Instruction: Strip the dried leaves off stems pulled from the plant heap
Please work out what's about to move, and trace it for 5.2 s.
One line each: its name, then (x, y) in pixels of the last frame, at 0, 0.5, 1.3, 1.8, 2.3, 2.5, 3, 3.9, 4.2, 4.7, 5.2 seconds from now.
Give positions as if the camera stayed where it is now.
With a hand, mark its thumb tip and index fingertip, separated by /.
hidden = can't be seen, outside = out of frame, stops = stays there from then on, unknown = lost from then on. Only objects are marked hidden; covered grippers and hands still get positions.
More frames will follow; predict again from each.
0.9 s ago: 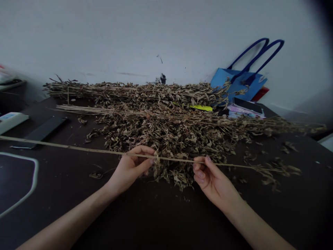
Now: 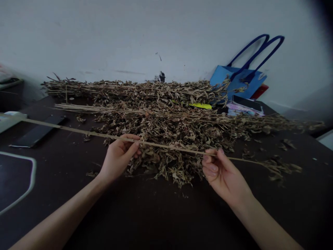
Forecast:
long dried plant stem: (164, 147) (165, 142) (163, 148) (159, 153) (161, 150) (161, 145) (157, 148) (157, 155) (157, 153) (157, 154) (155, 162)
left hand: (142, 143)/(141, 142) (150, 158)/(155, 147) (144, 157)/(159, 144) (150, 160)/(151, 143) (141, 147)/(146, 146) (137, 141)/(141, 142) (140, 143)/(145, 145) (151, 155)/(155, 154) (150, 152)/(151, 152) (152, 157)/(157, 156) (160, 163)/(163, 165)
right hand: (216, 151)/(209, 152) (222, 149)/(215, 150) (214, 153)/(207, 153) (208, 157)/(200, 157) (196, 171)/(186, 174) (204, 180)/(198, 176) (205, 160)/(199, 151) (198, 169)/(190, 166) (198, 170)/(190, 165) (199, 169)/(190, 165) (196, 174)/(188, 170)

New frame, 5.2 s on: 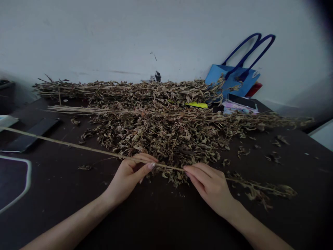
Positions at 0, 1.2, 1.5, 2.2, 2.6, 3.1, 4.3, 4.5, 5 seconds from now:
long dried plant stem: (151, 163) (151, 160) (147, 155) (149, 146) (149, 146) (139, 158) (134, 148) (133, 152) (131, 162)
left hand: (155, 164)/(159, 165) (153, 161)/(155, 165) (148, 155)/(151, 159) (154, 172)/(159, 170) (148, 159)/(152, 156) (158, 165)/(162, 162) (144, 151)/(146, 142) (157, 165)/(161, 159) (168, 179)/(172, 179)
right hand: (191, 174)/(183, 170) (190, 173)/(183, 169) (190, 177)/(181, 168) (199, 172)/(185, 162) (198, 172)/(185, 162) (191, 178)/(178, 169) (195, 175)/(193, 179) (189, 181)/(188, 185) (183, 186)/(182, 188)

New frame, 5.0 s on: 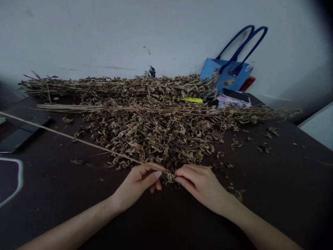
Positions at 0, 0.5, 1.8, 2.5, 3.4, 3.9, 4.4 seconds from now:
long dried plant stem: (125, 157) (124, 157) (124, 157) (124, 155) (126, 150) stops
left hand: (162, 172)/(167, 172) (164, 176)/(166, 177) (158, 175)/(160, 175) (149, 159)/(150, 149) (146, 153)/(146, 158) (146, 153)/(146, 161) (145, 153)/(145, 161)
right hand: (177, 178)/(177, 180) (177, 179)/(175, 182) (175, 181)/(172, 183) (184, 170)/(179, 172) (184, 169)/(178, 164) (180, 171)/(177, 170) (178, 176)/(176, 174)

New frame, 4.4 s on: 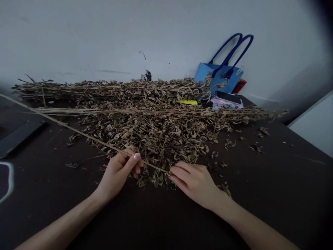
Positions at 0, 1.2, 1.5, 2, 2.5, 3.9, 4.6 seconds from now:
left hand: (140, 155)/(140, 163) (141, 157)/(143, 165) (140, 156)/(143, 165) (136, 153)/(141, 161) (145, 161)/(145, 158) (155, 171)/(157, 177) (154, 171)/(157, 180)
right hand: (172, 176)/(171, 174) (175, 169)/(175, 174) (183, 159)/(180, 161) (183, 171)/(181, 168) (175, 173)/(174, 176) (177, 183)/(173, 191) (176, 184)/(175, 190)

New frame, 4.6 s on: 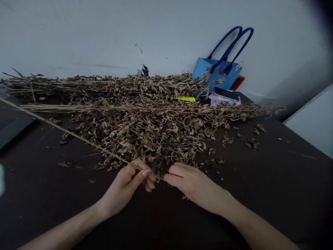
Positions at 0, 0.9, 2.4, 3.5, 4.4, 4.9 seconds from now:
left hand: (150, 169)/(153, 178) (153, 172)/(155, 180) (149, 170)/(151, 166) (150, 169)/(151, 170) (150, 170)/(153, 172) (149, 169)/(153, 173)
right hand: (174, 182)/(172, 188) (172, 183)/(176, 192) (170, 177)/(167, 181) (175, 181)/(162, 184) stops

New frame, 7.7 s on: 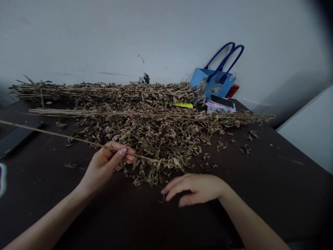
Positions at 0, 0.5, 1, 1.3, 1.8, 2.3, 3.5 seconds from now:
long dried plant stem: (99, 145) (103, 149) (106, 151) (108, 153) (114, 151) (117, 152) (100, 147)
left hand: (129, 151)/(130, 151) (134, 155)/(136, 157) (139, 160)/(139, 162) (141, 161)/(142, 165) (135, 158)/(136, 161) (140, 159)/(141, 162) (142, 163)/(144, 168)
right hand: (183, 207)/(171, 206) (173, 174)/(170, 163) (173, 175)/(173, 174) (174, 176)/(171, 173) (193, 150)/(184, 153) (186, 155)/(180, 159) (173, 183)/(176, 187)

